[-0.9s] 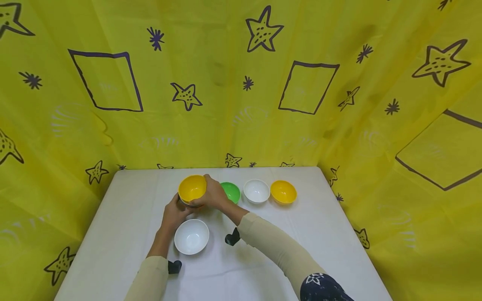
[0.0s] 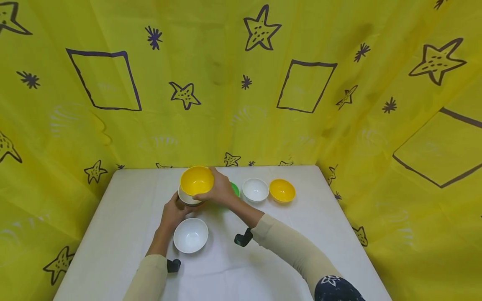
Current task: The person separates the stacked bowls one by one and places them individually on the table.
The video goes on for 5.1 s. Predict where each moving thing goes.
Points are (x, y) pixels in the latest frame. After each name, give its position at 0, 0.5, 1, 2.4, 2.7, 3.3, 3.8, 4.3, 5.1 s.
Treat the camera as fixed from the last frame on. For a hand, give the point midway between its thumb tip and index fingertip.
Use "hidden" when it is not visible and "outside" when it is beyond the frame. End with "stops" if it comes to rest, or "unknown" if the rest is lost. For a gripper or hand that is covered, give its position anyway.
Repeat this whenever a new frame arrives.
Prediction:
yellow bowl: (197, 181) (210, 190) (222, 207) (228, 223) stops
right hand: (202, 183) (215, 193) (227, 209) (233, 226) (235, 224) (230, 208) (220, 191) (214, 179) (208, 182)

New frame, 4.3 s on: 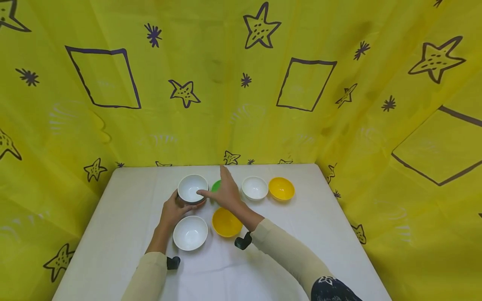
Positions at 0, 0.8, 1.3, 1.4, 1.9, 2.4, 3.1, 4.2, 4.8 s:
white bowl: (193, 189) (193, 189) (193, 189) (193, 189) (192, 189) (192, 188) (192, 184) (233, 187) (259, 205)
right hand: (213, 178) (208, 180) (204, 185) (203, 186) (200, 191) (198, 190) (198, 186) (237, 190) (264, 208)

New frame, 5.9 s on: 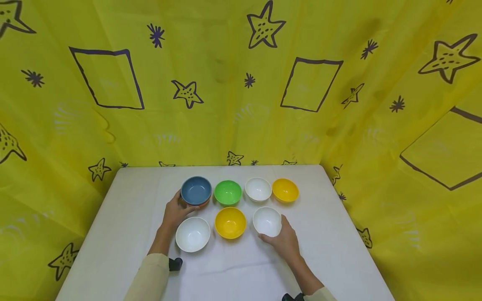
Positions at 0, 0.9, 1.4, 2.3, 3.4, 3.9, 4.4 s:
right hand: (272, 226) (273, 227) (276, 222) (241, 185) (208, 183) (204, 189) (204, 192)

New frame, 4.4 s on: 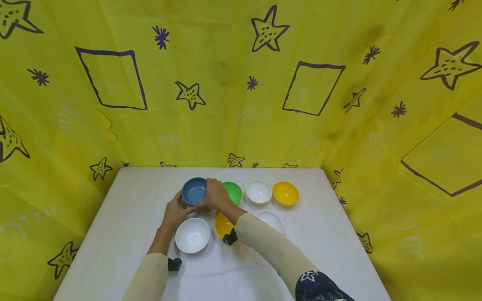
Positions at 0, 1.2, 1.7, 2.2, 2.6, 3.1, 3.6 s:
blue bowl: (195, 191) (201, 183) (219, 185) (253, 190) (274, 199) (295, 215) (297, 225)
right hand: (204, 193) (209, 187) (225, 190) (257, 194) (282, 202) (300, 221) (305, 230)

